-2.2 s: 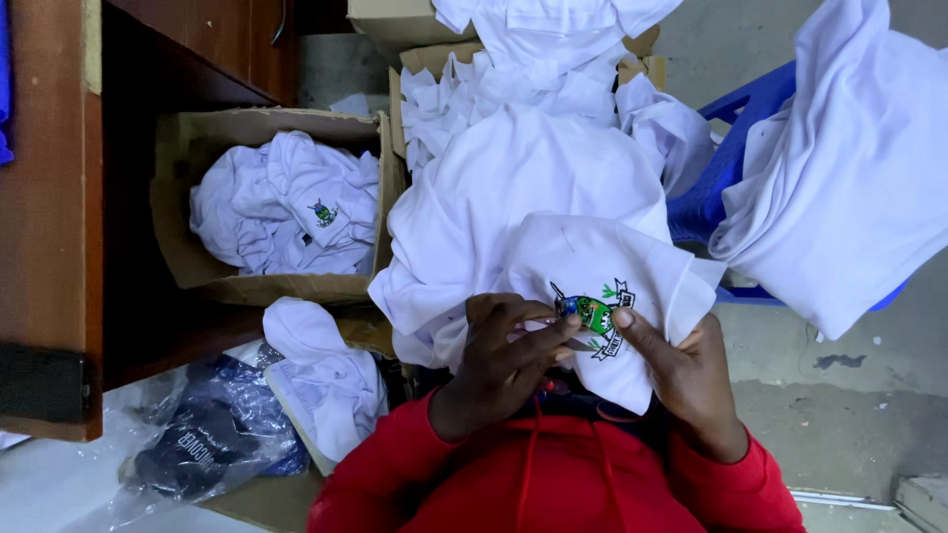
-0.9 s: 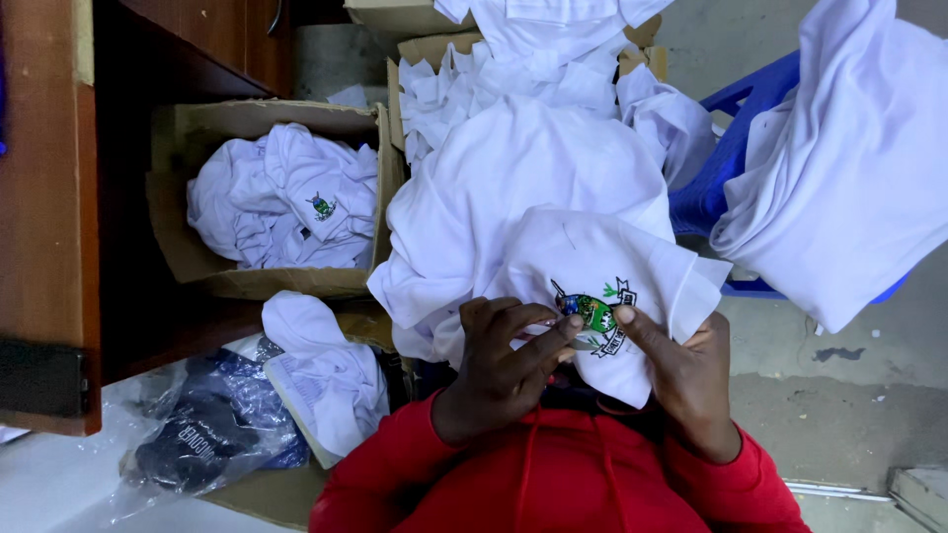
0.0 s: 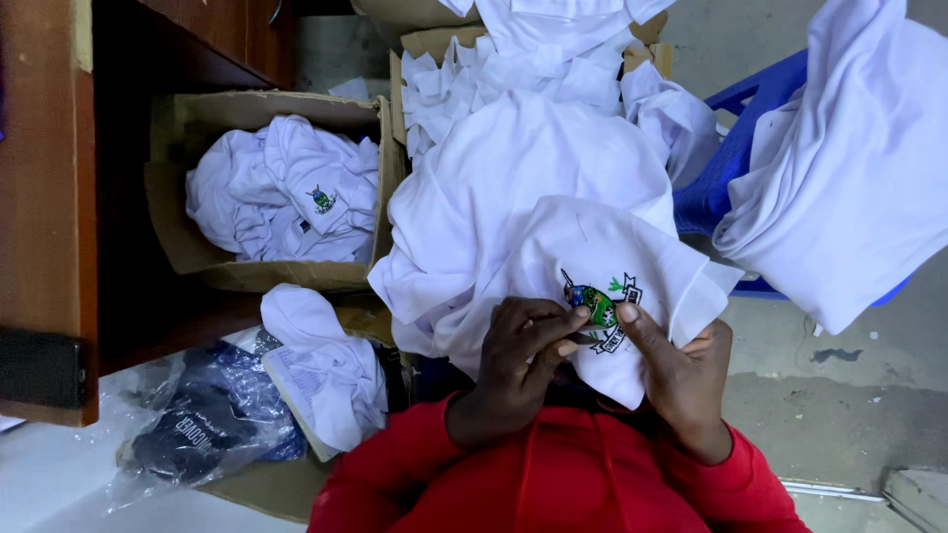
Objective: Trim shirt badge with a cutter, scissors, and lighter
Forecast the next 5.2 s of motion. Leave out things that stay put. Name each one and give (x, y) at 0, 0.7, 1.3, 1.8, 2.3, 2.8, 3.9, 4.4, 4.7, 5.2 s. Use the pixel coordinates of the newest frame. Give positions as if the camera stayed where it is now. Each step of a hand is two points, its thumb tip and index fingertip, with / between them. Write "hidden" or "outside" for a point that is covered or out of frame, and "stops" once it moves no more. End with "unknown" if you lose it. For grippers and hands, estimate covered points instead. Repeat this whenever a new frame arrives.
left hand: (568, 338)/(588, 303) (558, 340)/(582, 316) (570, 345)/(580, 322) (568, 339)/(579, 310) (570, 340)/(582, 310) (574, 335)/(586, 323) stops
right hand: (611, 295)/(618, 282) (606, 299)/(612, 283) (607, 311)/(620, 276) (624, 299)/(628, 261) (619, 303)/(621, 267) (609, 299)/(600, 274) (636, 316)/(622, 275) (627, 308)/(610, 270) (630, 317)/(616, 273) (632, 322)/(615, 286)

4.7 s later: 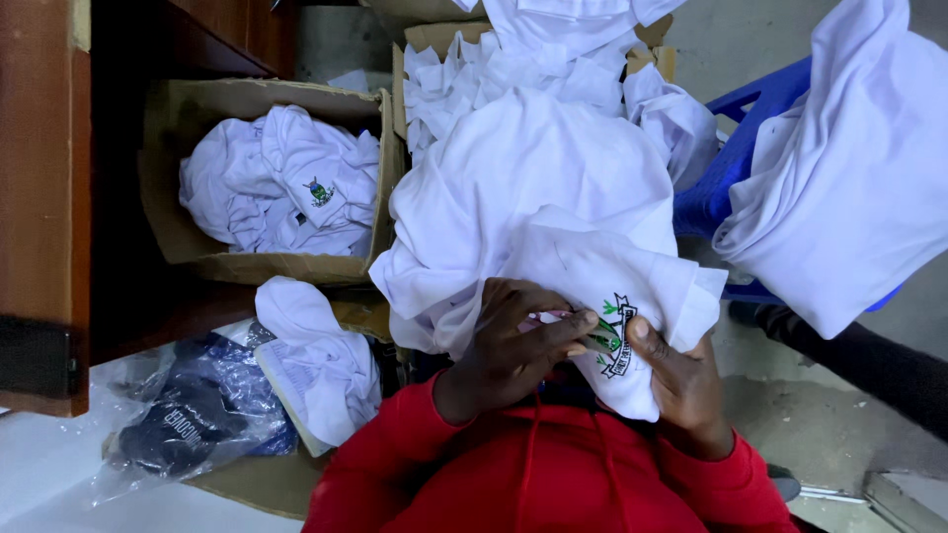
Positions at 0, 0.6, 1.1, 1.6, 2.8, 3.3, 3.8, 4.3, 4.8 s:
small pink thread snips: (572, 326) (570, 327) (570, 328) (575, 346) (579, 348) (577, 347) (576, 344) (568, 342) (564, 331)
left hand: (583, 346)/(594, 321) (580, 339)/(594, 316) (582, 337)/(592, 316) (595, 363)/(605, 338) (593, 362)/(601, 334) (595, 363)/(599, 336) (586, 349)/(605, 336) (581, 352)/(593, 323) (577, 347)/(582, 312)
right hand: (635, 315)/(622, 271) (637, 320)/(621, 284) (635, 321)/(625, 277) (644, 336)/(666, 293) (661, 302)/(579, 288) (654, 297)/(570, 288) (643, 308)/(597, 282) (668, 296)/(591, 277) (662, 289)/(583, 276)

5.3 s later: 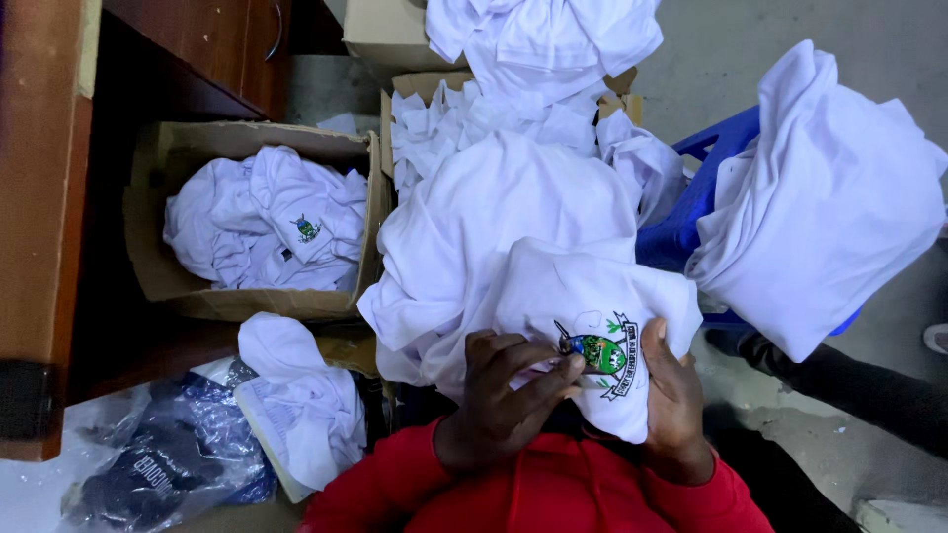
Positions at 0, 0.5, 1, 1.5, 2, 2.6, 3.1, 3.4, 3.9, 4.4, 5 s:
small pink thread snips: (560, 372) (550, 360) (556, 360) (560, 360) (559, 370) (557, 361) (557, 356) (535, 343) (494, 324) (436, 328) (612, 436)
left hand: (567, 377)/(574, 360) (565, 365)/(559, 346) (570, 362)/(567, 348) (574, 375)/(570, 350) (575, 374)/(579, 362) (575, 368)/(567, 347) (573, 360)/(571, 349) (530, 342)/(543, 341) (530, 345)/(546, 312) (493, 289)/(468, 229) (626, 422)/(653, 393)
right hand: (655, 320)/(609, 290) (645, 328)/(620, 282) (646, 329)/(615, 294) (655, 320)/(614, 292) (649, 319)/(608, 294) (644, 333)/(625, 288) (644, 326)/(619, 287) (646, 318)/(624, 284) (650, 299)/(590, 279) (662, 299)/(601, 274) (656, 280)/(598, 279)

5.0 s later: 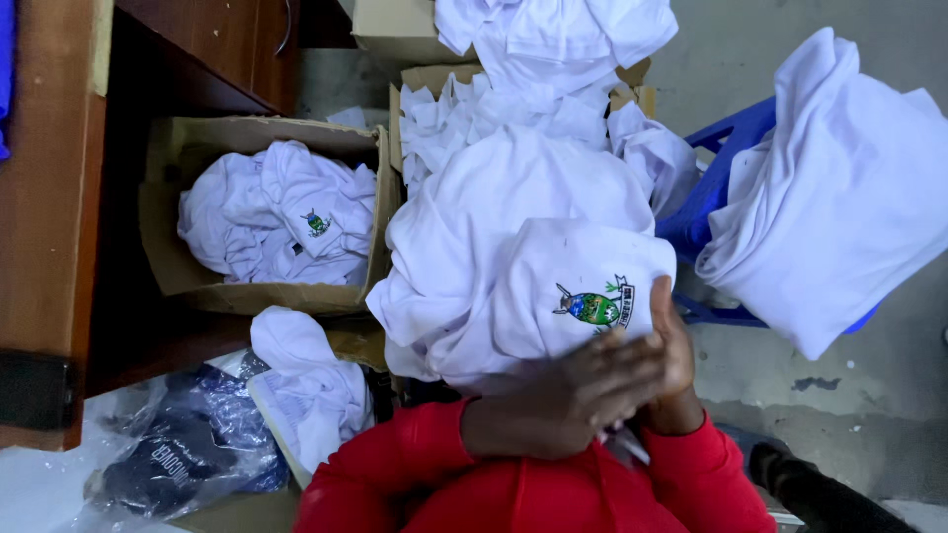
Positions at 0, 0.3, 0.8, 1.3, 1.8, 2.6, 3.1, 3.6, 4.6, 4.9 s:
white shirt with embroidered badge: (572, 268) (581, 273) (587, 278) (585, 277) (589, 275) (586, 276) (580, 279) (596, 283) (596, 276) (603, 279)
small pink thread snips: (618, 432) (529, 331) (562, 331) (568, 333) (565, 348) (576, 352) (577, 422) (569, 372) stops
left hand: (632, 419)/(659, 390) (576, 338)/(561, 302) (568, 346)/(592, 316) (571, 341)/(594, 307) (577, 353)/(599, 328) (592, 360)/(601, 321) (591, 423)/(611, 379) (576, 385)/(578, 344) (579, 382)/(577, 336) (574, 384)/(571, 331)
right hand: (664, 275)/(605, 274) (657, 284)/(599, 255) (648, 305)/(649, 255) (651, 305)/(646, 259) (662, 319)/(627, 270) (656, 311)/(642, 269) (677, 298)/(603, 272) (695, 310)/(622, 271) (708, 335)/(625, 279) (708, 369)/(628, 302)

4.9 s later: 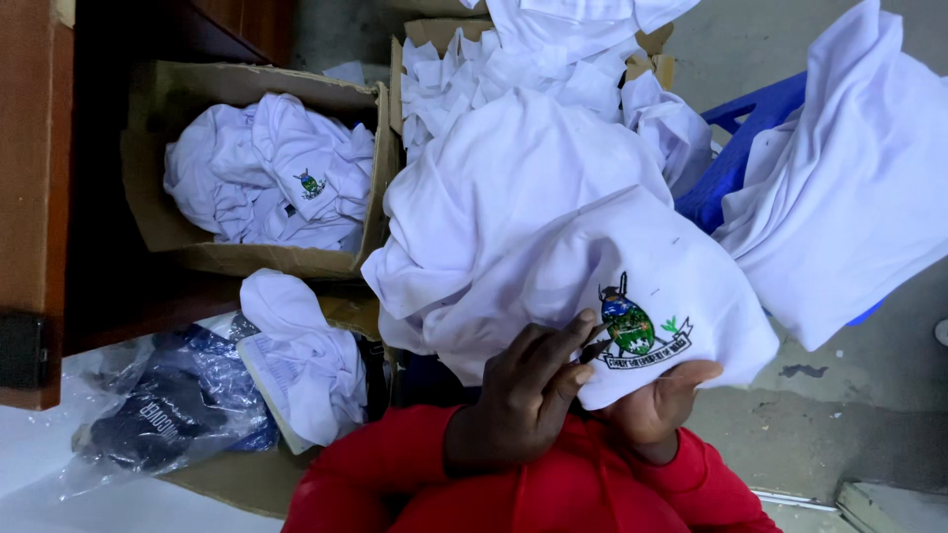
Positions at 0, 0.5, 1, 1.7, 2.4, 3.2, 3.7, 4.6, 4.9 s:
white shirt with embroidered badge: (616, 259) (602, 246) (610, 246) (605, 251) (607, 253) (607, 251) (602, 252) (608, 264) (607, 260)
small pink thread snips: (581, 357) (582, 334) (575, 340) (584, 346) (584, 344) (586, 337) (545, 333) (561, 329) (551, 331)
left hand: (584, 369)/(584, 313) (582, 340)/(583, 309) (581, 348)/(571, 311) (587, 358)/(582, 316) (583, 359)/(586, 307) (587, 348)/(584, 311) (587, 347)/(562, 292) (564, 345)/(582, 300) (546, 325)/(584, 305)
right hand: (720, 359)/(640, 285) (649, 327)/(637, 266) (650, 334)/(656, 290) (628, 355)/(632, 336) (630, 344)/(653, 314) (652, 348)/(659, 292) (643, 338)/(667, 290) (669, 327)/(620, 281) (664, 327)/(650, 271)

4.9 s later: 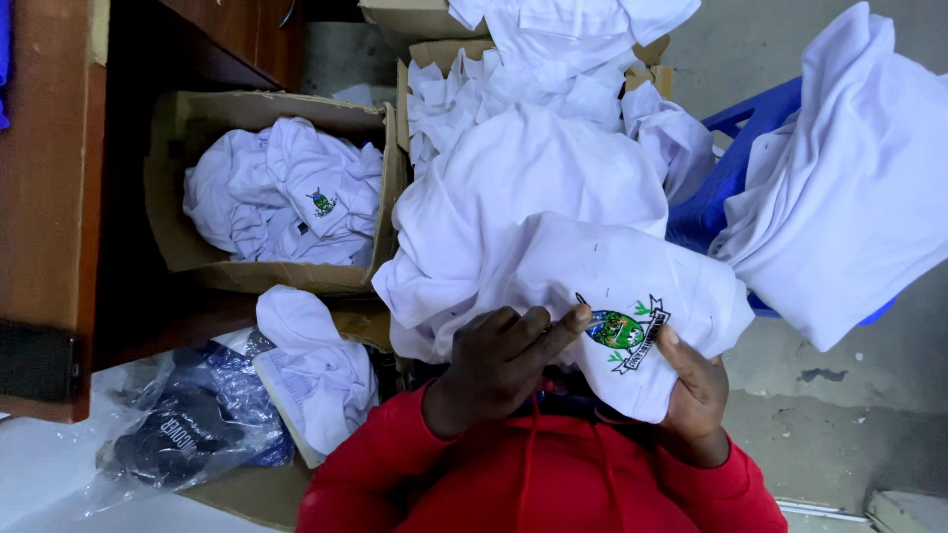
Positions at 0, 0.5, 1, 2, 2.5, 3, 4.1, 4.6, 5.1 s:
small pink thread snips: (551, 339) (585, 344) (587, 360) stops
left hand: (547, 334)/(582, 313) (579, 349)/(593, 321) (595, 366)/(596, 332) (592, 372)/(598, 324) (587, 375)/(602, 324) (600, 375)/(603, 326) (585, 376)/(602, 324) stops
right hand: (663, 335)/(649, 281) (661, 340)/(683, 292) (661, 348)/(671, 320) (656, 361)/(675, 351) (686, 357)/(679, 324) (680, 370)/(679, 336) (682, 366)/(641, 315) (690, 359)/(648, 309) (685, 357)/(657, 313)

